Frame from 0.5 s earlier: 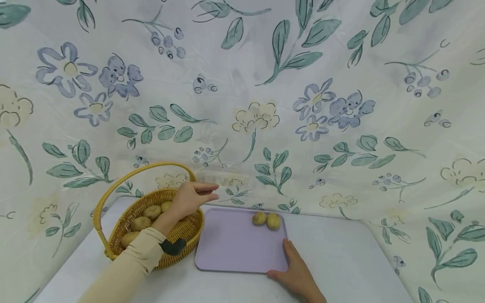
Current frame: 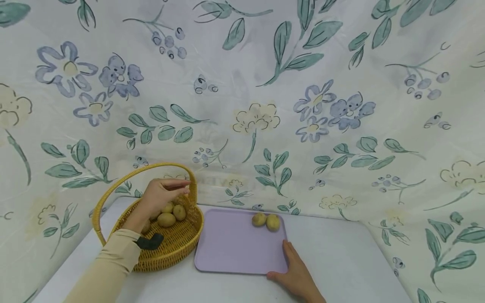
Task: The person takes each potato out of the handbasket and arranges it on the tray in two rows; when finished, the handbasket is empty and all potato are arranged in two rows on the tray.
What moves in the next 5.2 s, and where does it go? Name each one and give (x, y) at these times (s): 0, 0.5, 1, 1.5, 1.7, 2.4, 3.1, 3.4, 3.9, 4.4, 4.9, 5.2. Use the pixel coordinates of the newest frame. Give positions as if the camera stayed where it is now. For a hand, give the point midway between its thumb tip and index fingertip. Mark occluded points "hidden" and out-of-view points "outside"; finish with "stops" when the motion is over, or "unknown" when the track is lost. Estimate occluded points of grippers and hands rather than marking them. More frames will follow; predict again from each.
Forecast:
small yellow-brown potato: (167, 220) (167, 220) (167, 220) (167, 220) (167, 222) (169, 222) (170, 223) (170, 223) (171, 220) (174, 214) (176, 209) (176, 206)
left hand: (185, 187) (176, 194) (172, 204) (170, 213) (170, 215) (170, 220) (169, 223) (169, 223) (170, 221) (172, 213) (173, 206) (173, 204)

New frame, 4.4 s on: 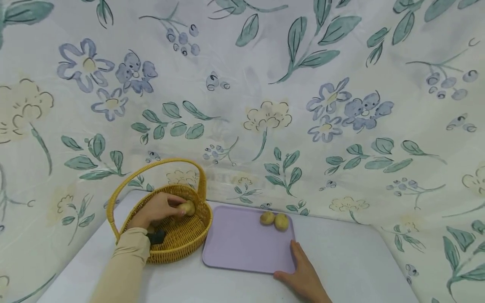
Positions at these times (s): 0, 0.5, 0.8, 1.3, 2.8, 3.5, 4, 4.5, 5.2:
small yellow-brown potato: (183, 209) (186, 204) (186, 201) (194, 200) (241, 210) (248, 212) (249, 212) stops
left hand: (181, 208) (182, 201) (182, 199) (192, 199) (239, 209) (246, 210) (248, 211) (249, 211) (251, 213)

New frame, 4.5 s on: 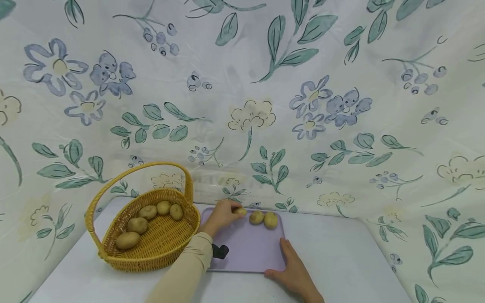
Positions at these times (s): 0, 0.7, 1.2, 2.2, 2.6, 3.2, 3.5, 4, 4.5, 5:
left hand: (238, 212) (240, 213) (241, 213) (243, 211) (245, 206) (236, 200) (228, 199) (203, 198) (176, 197) (171, 200)

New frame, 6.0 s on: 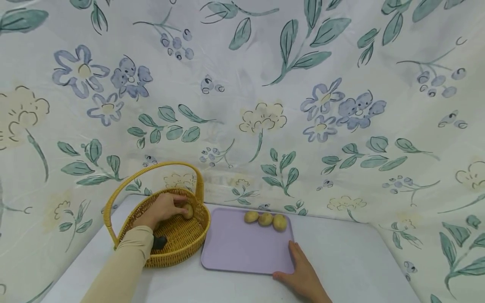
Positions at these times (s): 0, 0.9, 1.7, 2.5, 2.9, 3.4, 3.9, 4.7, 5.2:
small yellow-brown potato: (187, 211) (187, 213) (187, 214) (188, 210) (188, 207) (189, 207) (190, 207) (190, 206) (195, 204)
left hand: (184, 206) (187, 212) (187, 215) (187, 211) (187, 207) (188, 206) (188, 207) (189, 206) (194, 204)

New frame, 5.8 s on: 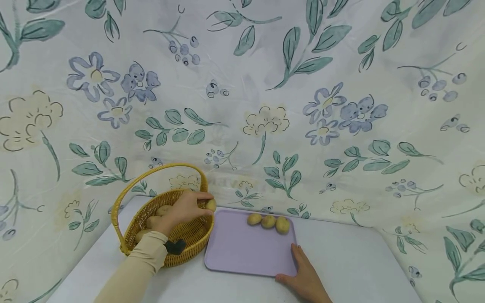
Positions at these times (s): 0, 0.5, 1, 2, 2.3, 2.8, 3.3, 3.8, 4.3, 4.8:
small yellow-brown potato: (211, 206) (224, 206) (238, 207) (244, 212) (244, 213) (243, 216) stops
left hand: (209, 205) (224, 207) (236, 206) (243, 211) (243, 212) stops

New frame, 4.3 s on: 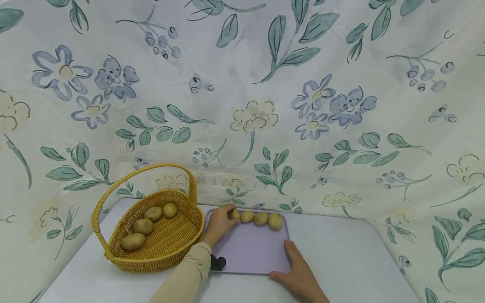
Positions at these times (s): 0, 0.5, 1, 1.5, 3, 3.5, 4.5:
left hand: (233, 214) (234, 214) (235, 211) (238, 206) (181, 192) (171, 193) (171, 203)

